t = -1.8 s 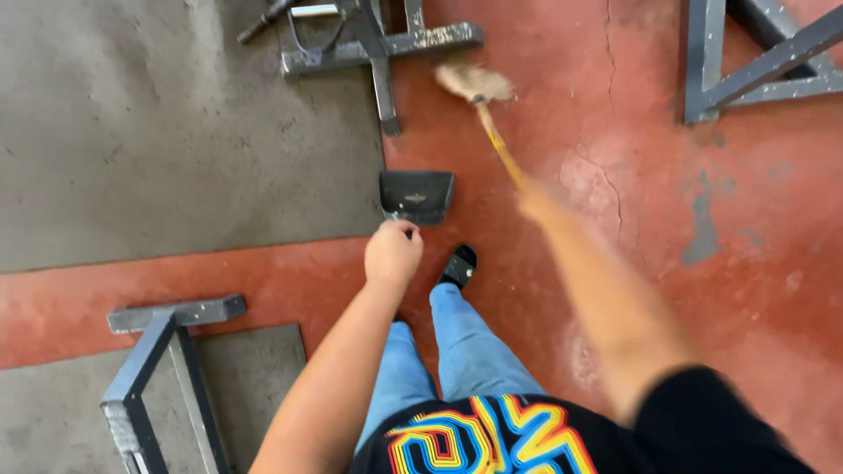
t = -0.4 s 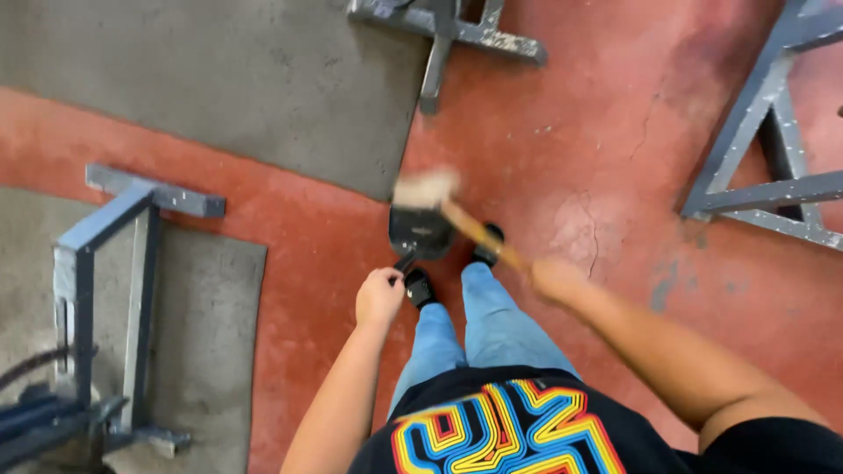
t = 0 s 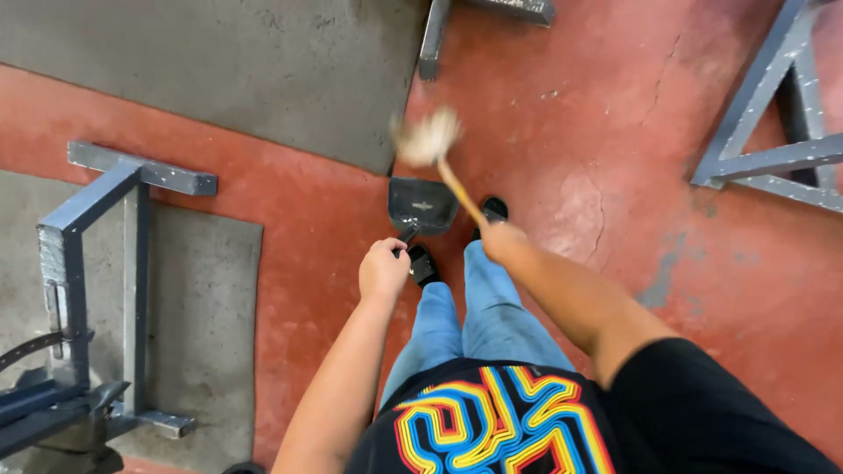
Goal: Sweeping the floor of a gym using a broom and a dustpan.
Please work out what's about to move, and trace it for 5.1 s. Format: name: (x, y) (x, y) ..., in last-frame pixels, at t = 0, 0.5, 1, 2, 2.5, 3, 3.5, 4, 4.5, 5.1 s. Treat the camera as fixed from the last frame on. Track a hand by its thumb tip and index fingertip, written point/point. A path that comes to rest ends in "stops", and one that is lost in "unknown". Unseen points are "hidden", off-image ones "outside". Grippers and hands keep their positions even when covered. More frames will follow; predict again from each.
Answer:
broom with yellow wooden handle: (445, 171) (510, 210) (536, 211) (544, 162) (657, 66) outside outside outside outside outside
black long-handled dustpan: (421, 208) (414, 251) (468, 217) (518, 146) (602, 96) outside outside outside outside outside
left hand: (402, 256)/(405, 252) (389, 288)/(396, 276) (419, 273)/(427, 261) (484, 205)/(470, 192) (529, 145)/(521, 128) outside outside outside outside outside
right hand: (491, 233)/(487, 219) (577, 326)/(577, 302) (559, 293)/(566, 273) (630, 230)/(617, 208) (678, 199)/(684, 166) (814, 53)/(813, 20) outside outside outside outside

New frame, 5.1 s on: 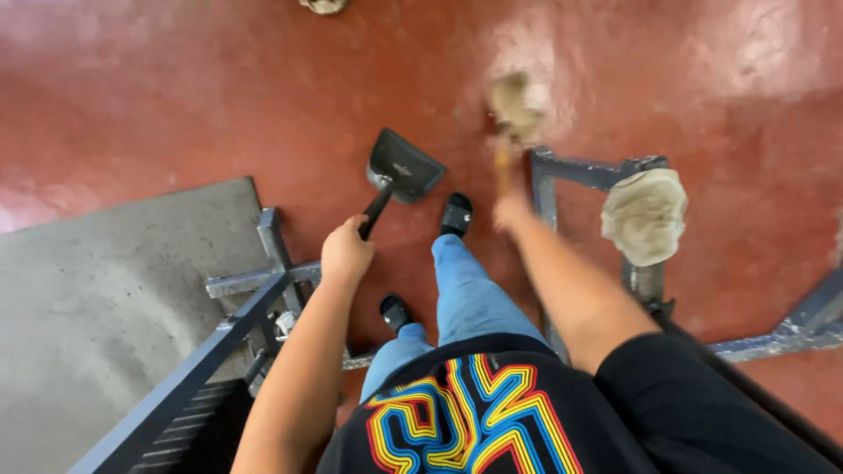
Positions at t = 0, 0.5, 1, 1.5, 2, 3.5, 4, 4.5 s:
broom with yellow wooden handle: (504, 145) (545, 112) (463, 136) (609, 30) outside outside outside outside
black long-handled dustpan: (402, 169) (417, 160) (431, 154) outside outside outside outside outside
left hand: (369, 247)/(365, 227) (384, 225)/(376, 206) (383, 200)/(378, 190) (424, 49)/(426, 26) outside outside outside outside
right hand: (503, 212)/(504, 203) (535, 195)/(535, 187) (539, 222)/(535, 205) (572, 133)/(567, 130) (664, 96)/(669, 95) outside outside outside

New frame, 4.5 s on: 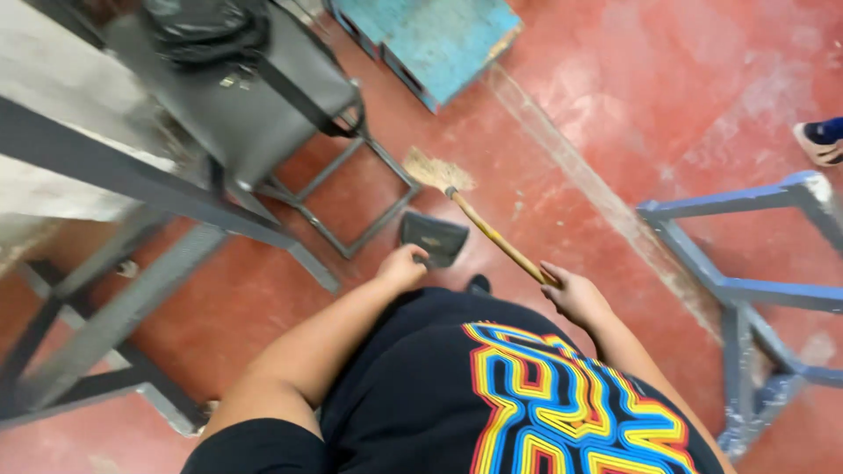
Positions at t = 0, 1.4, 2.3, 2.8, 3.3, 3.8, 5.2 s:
broom with yellow wooden handle: (472, 213) outside (533, 43) outside (556, 72) (588, 100) (650, 325)
black long-handled dustpan: (432, 240) (428, 103) (501, 50) (495, 64) (496, 74) (496, 87) (691, 280)
left hand: (423, 273)/(427, 263) (472, 140)/(464, 130) (525, 103)/(520, 95) (498, 108)/(497, 104) (493, 115)/(491, 110) (485, 116)/(487, 111) (655, 261)/(655, 264)
right hand: (546, 294)/(543, 268) (531, 20)/(523, 22) (602, 66)/(594, 70) (659, 13)/(652, 17) (546, 140)/(544, 140) (608, 160)/(609, 163) (619, 370)/(601, 370)

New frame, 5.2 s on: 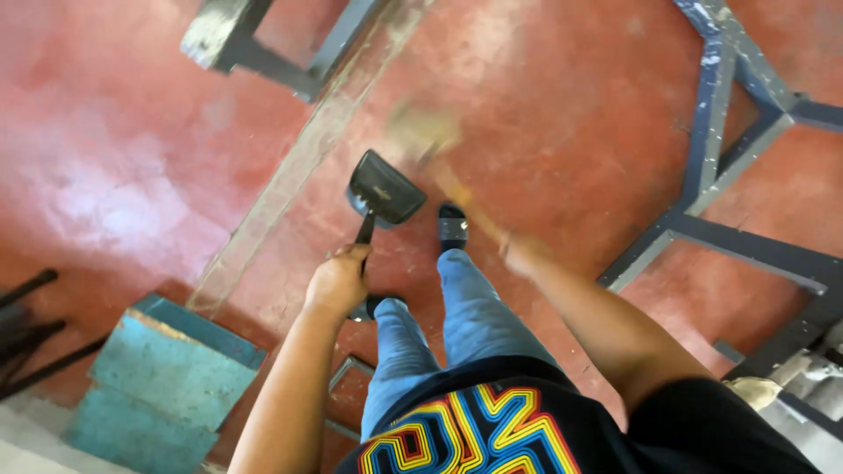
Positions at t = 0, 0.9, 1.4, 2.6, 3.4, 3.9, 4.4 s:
broom with yellow wooden handle: (448, 180) (416, 104) (637, 53) (665, 31) outside (440, 14) outside
black long-handled dustpan: (382, 192) (398, 69) outside outside outside outside outside
left hand: (366, 273)/(370, 254) (336, 125)/(347, 98) (377, 11)/outside outside (396, 4)/outside (356, 51)/(361, 39) (384, 35)/(387, 26)
right hand: (506, 247)/(507, 255) (453, 173)/(457, 169) (594, 116)/(594, 124) (609, 85)/(619, 88) (629, 59)/(617, 96) (468, 90)/(471, 87) (490, 37)/(487, 57)

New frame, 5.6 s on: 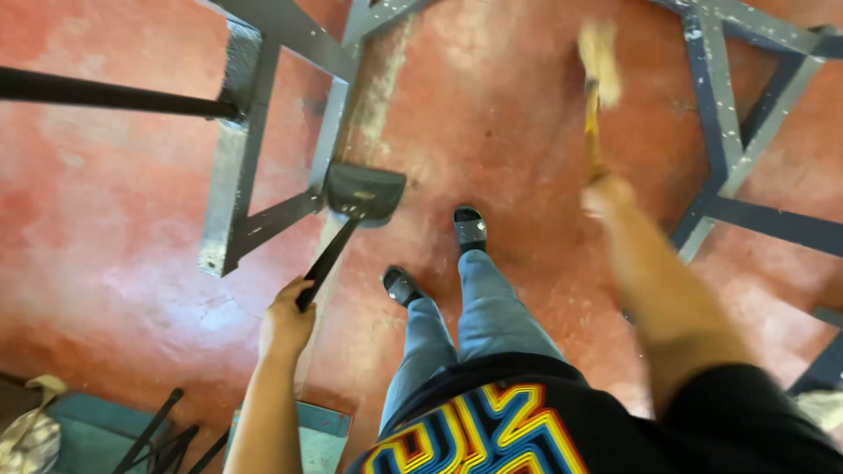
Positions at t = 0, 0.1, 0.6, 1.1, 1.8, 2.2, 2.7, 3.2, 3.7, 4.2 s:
broom with yellow wooden handle: (593, 105) (565, 140) (445, 126) (374, 257) (350, 260) (364, 284) (317, 374) (240, 451) (236, 457) (166, 387)
black long-handled dustpan: (362, 195) (358, 206) (328, 233) (313, 245) (321, 246) (297, 287) (305, 382) (276, 421) (243, 431) (186, 417)
left hand: (312, 304)/(309, 280) (309, 307)/(307, 285) (302, 287)/(304, 272) (307, 284)/(312, 268) (306, 288)/(312, 273) (319, 345)/(324, 332) (346, 411)/(340, 401) (320, 451)/(316, 437) (296, 465)/(289, 453) (244, 448)/(240, 440)
right hand: (577, 184)/(585, 180) (551, 207)/(559, 203) (480, 207)/(490, 196) (452, 305)/(463, 292) (439, 308)/(429, 287) (449, 311)/(442, 284) (378, 357)/(368, 330) (289, 438)/(284, 409) (276, 437)/(263, 412) (180, 351)/(178, 333)

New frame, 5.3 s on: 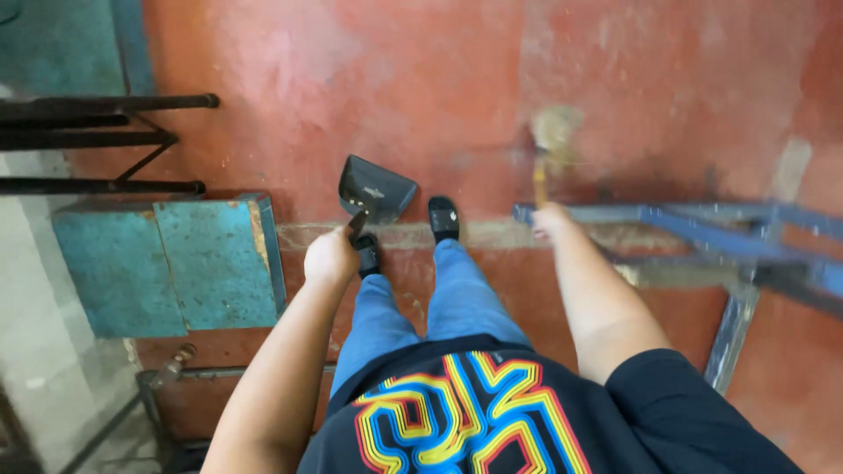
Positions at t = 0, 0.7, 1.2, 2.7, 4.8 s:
broom with yellow wooden handle: (541, 161) (388, 228) (423, 240) (530, 53) outside
black long-handled dustpan: (374, 192) (356, 203) (346, 215) outside outside
left hand: (346, 254)/(351, 241) (319, 250)/(318, 243) (320, 244)/(320, 239) outside outside
right hand: (536, 225)/(541, 218) (490, 308)/(499, 300) (437, 295)/(442, 291) (613, 127)/(610, 116) outside

